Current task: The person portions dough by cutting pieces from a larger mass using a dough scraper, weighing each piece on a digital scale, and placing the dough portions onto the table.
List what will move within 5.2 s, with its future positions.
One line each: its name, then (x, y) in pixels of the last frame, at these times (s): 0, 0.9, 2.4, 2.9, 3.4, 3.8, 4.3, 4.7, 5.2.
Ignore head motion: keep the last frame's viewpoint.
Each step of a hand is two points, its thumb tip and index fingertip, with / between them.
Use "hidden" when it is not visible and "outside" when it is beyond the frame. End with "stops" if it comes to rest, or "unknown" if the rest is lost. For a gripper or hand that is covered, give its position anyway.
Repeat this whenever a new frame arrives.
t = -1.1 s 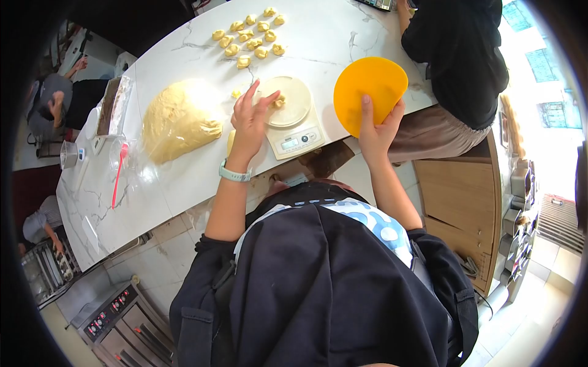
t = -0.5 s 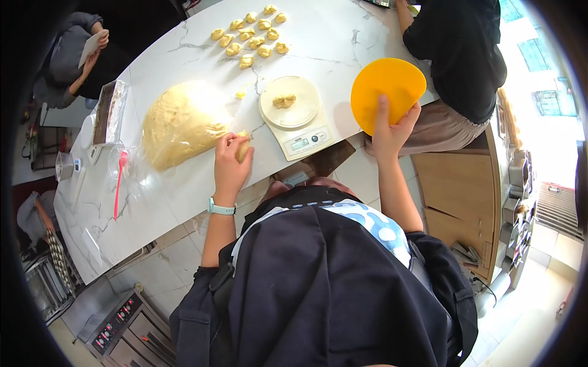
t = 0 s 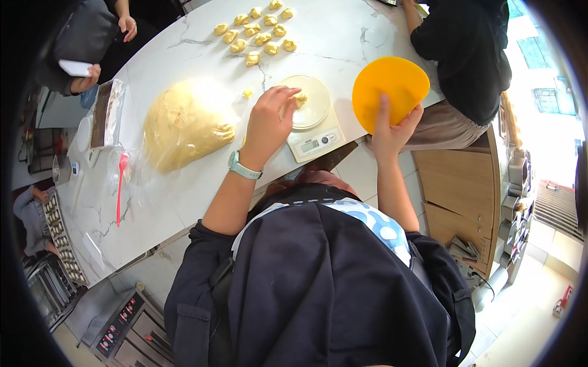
orange dough scraper: (390, 94) (363, 55) (220, 142) (221, 160) (354, 99) (397, 94) (409, 91) (404, 88) (411, 88)
yellow dough portion: (300, 98) (289, 44) stops
yellow dough strip: (254, 147) (254, 141) (247, 159) (254, 156) (260, 152) stops
small dough bit: hidden hidden hidden hidden hidden (274, 95) (303, 102) stops
left hand: (294, 101)/(297, 89) (246, 107)/(234, 102) (252, 162)/(241, 162) (254, 171)/(246, 169) (256, 148)/(250, 140) (276, 97)/(273, 92) (281, 89)/(285, 82) (256, 106)/(260, 104) (290, 102)/(285, 93)
right hand: (384, 98)/(405, 92) (360, 62)/(374, 47) (239, 149)/(225, 130) (251, 172)/(239, 161) (353, 106)/(369, 92) (396, 97)/(411, 90) (407, 93)/(422, 88) (403, 91)/(417, 85) (409, 89)/(424, 86)

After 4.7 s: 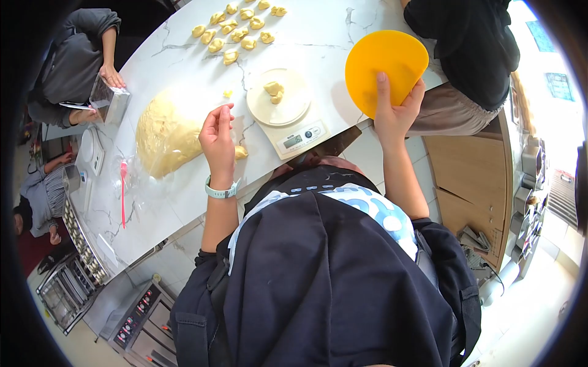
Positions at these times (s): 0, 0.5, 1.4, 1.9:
orange dough scraper: (385, 72) (395, 72) (427, 75) (348, 46)
yellow dough strip: (240, 152) (240, 152) (240, 152) (235, 130)
left hand: (226, 110)/(232, 107) (261, 101)/(255, 92) (281, 30)/(286, 17) (241, 138)/(240, 120)
right hand: (383, 76)/(402, 68) (392, 74)/(411, 68) (425, 79)/(440, 76) (345, 50)/(365, 38)

